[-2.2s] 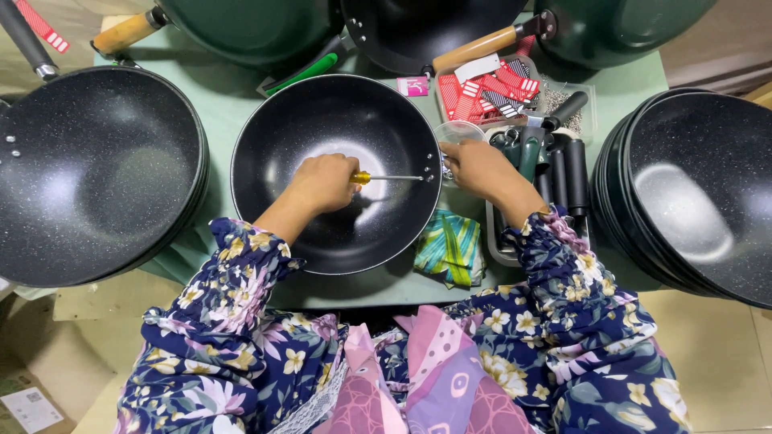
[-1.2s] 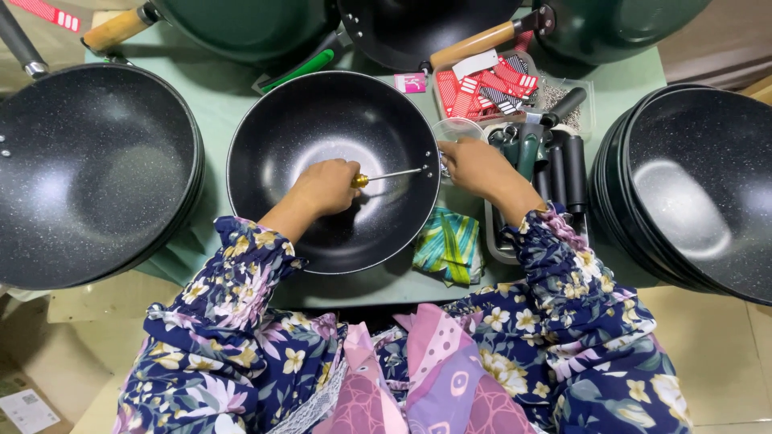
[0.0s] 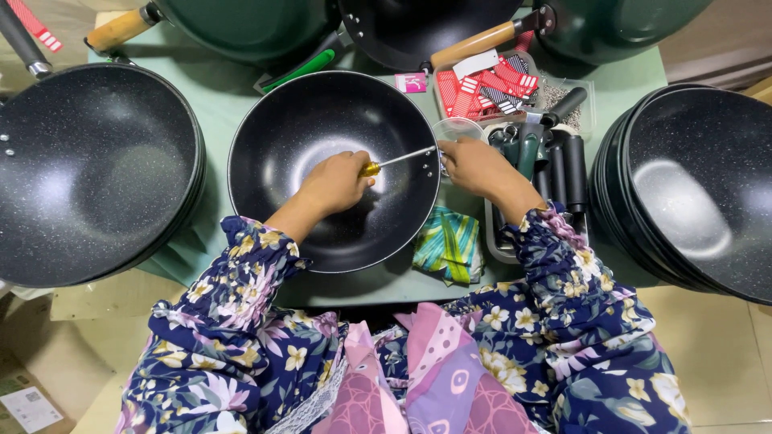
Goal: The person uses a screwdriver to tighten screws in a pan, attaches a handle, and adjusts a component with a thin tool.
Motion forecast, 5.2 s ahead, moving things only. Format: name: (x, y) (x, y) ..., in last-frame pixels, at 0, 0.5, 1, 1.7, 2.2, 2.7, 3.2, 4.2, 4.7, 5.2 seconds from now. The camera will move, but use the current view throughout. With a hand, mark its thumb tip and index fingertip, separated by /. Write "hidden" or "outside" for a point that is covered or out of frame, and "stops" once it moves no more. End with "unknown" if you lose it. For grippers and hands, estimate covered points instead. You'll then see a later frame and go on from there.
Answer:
yellow-handled screwdriver: (376, 166) (394, 157) (417, 142) (461, 149) (493, 198) (491, 210) (495, 229) stops
black pan handle with metal collar: (564, 106) (564, 106) (564, 106) (564, 106) (564, 106) (564, 106) (564, 106) (556, 67) (438, 172) (410, 261)
left hand: (371, 179)/(364, 168) (389, 173)/(383, 162) (410, 168)/(408, 145) (465, 190)/(459, 146) (509, 234)/(493, 194) (501, 229)/(489, 200) (525, 141)/(518, 136) (565, 71)/(556, 57) (427, 225)/(423, 169) (399, 272)/(398, 249)
right hand: (442, 158)/(436, 147) (441, 158)/(437, 145) (438, 150)/(432, 126) (462, 160)/(463, 139) (494, 197)/(497, 183) (498, 200)/(498, 191) (538, 129)/(534, 124) (552, 78)/(566, 66) (423, 196)/(432, 158) (393, 295)/(399, 278)

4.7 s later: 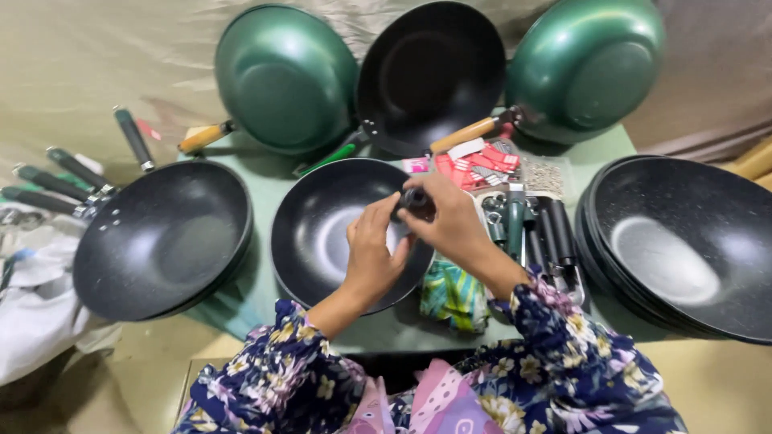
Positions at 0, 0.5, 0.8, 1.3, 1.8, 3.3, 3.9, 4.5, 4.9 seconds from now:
black pan handle with metal collar: (416, 201) (396, 269) (397, 259) (385, 280) (384, 281) (411, 229) (489, 207) (489, 207) (485, 214)
left hand: (409, 242)/(399, 195) (385, 276)/(380, 253) (388, 283)/(381, 255) (369, 263)/(373, 249) (367, 260)/(370, 247) (386, 275)/(379, 245) (446, 231)/(442, 203) (445, 222)/(442, 210) (444, 223)/(441, 210)
right hand: (400, 215)/(403, 184) (375, 285)/(376, 266) (379, 283)/(384, 250) (384, 287)/(361, 261) (385, 287)/(359, 260) (413, 247)/(403, 221) (493, 220)/(483, 199) (492, 217)/(481, 196) (489, 222)/(482, 204)

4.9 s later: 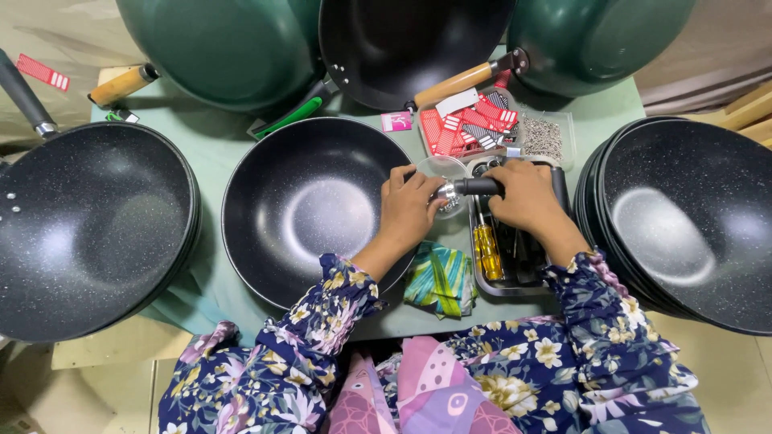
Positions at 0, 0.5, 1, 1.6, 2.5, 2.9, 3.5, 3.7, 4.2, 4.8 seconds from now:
black pan handle with metal collar: (486, 186) (484, 190) (484, 192) (482, 189) (483, 185) (482, 190) (483, 191) (483, 191) (480, 190) (470, 191)
right hand: (494, 200)/(486, 177) (497, 201)/(482, 182) (495, 201)/(481, 189) (491, 200)/(476, 185) (490, 198)/(476, 178) (491, 203)/(478, 185) (494, 204)/(483, 182) (493, 201)/(476, 183) (487, 197)/(474, 185) (484, 202)/(460, 181)

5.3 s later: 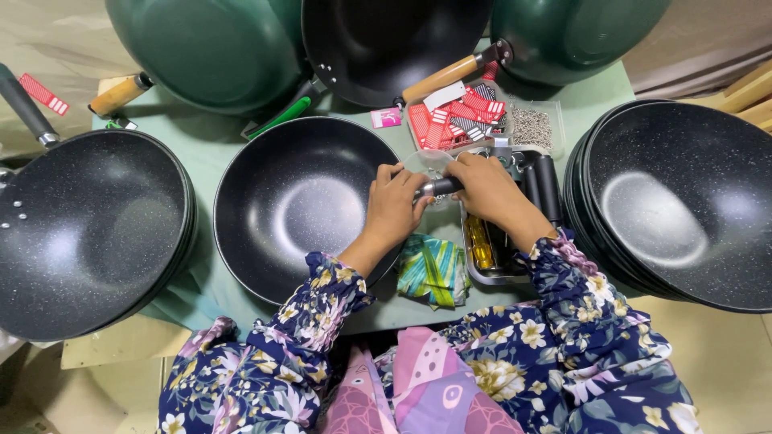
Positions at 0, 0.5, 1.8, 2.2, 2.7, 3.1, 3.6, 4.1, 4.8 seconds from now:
right hand: (454, 198)/(450, 177) (463, 197)/(457, 175) (471, 194)/(462, 175) (469, 194)/(458, 175) (460, 196)/(448, 177) (458, 199)/(447, 179) (466, 197)/(454, 178) (466, 196)/(455, 177) (456, 200)/(446, 180)

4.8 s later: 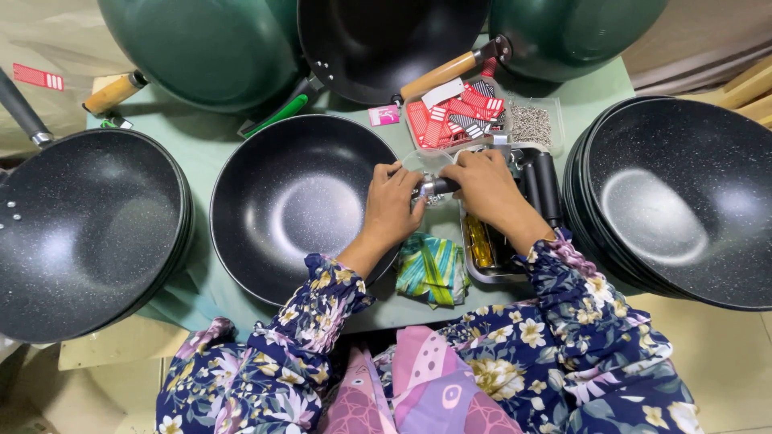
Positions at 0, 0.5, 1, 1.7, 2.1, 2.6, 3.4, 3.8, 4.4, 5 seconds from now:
black pan handle with metal collar: (457, 183) (456, 183) (460, 182) (457, 178) (459, 179) (461, 177) (481, 173) stops
left hand: (423, 201)/(421, 182) (427, 202)/(422, 179) (425, 200)/(422, 182) (423, 195)/(420, 176) (424, 199)/(412, 173) (422, 195)/(419, 172) (463, 205)/(470, 183) (480, 226)/(484, 205) (468, 238)/(475, 217) (430, 275)/(435, 251)
right hand: (456, 196)/(446, 177) (454, 196)/(444, 177) (478, 193)/(468, 170) (482, 184)/(472, 163) (484, 184)/(479, 158) (485, 180)/(479, 155) (511, 177)/(511, 150) (500, 198)/(493, 176) (496, 190)/(492, 183) (531, 205)/(539, 181)

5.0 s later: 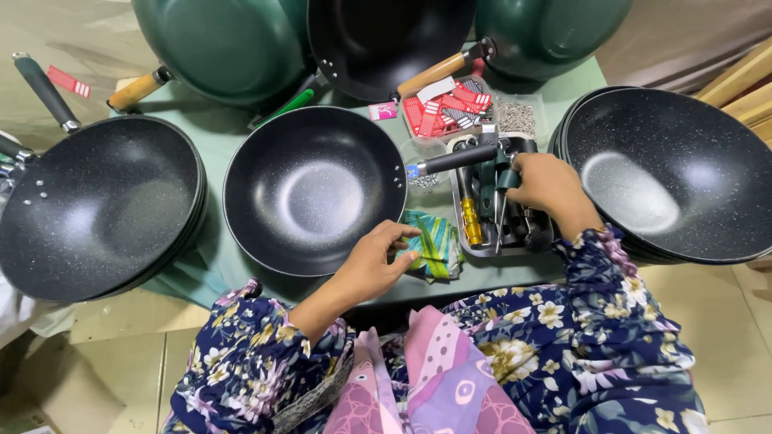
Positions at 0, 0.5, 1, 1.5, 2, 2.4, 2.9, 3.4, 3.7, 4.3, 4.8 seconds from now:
thin metal rod with green end cap: (505, 184) (433, 202) (383, 167) (368, 205) (350, 199) (338, 191) (315, 181) (333, 194) stops
left hand: (415, 255)/(419, 233) (442, 277)/(452, 265) (369, 230)/(379, 229) (357, 214)/(367, 211) (338, 200)/(348, 192) (330, 190)/(315, 169) (303, 180)/(291, 164) (321, 185)/(324, 182) (311, 182)/(317, 187) stops
right hand: (508, 195)/(515, 174) (439, 217)/(440, 190) (391, 170)/(405, 128) (415, 186)/(410, 173) (413, 202)/(409, 194) (401, 218)/(393, 214) (406, 211)/(398, 206) (400, 205)/(394, 200) (395, 201)/(390, 192) (393, 207)/(389, 198) (393, 224)/(389, 217)

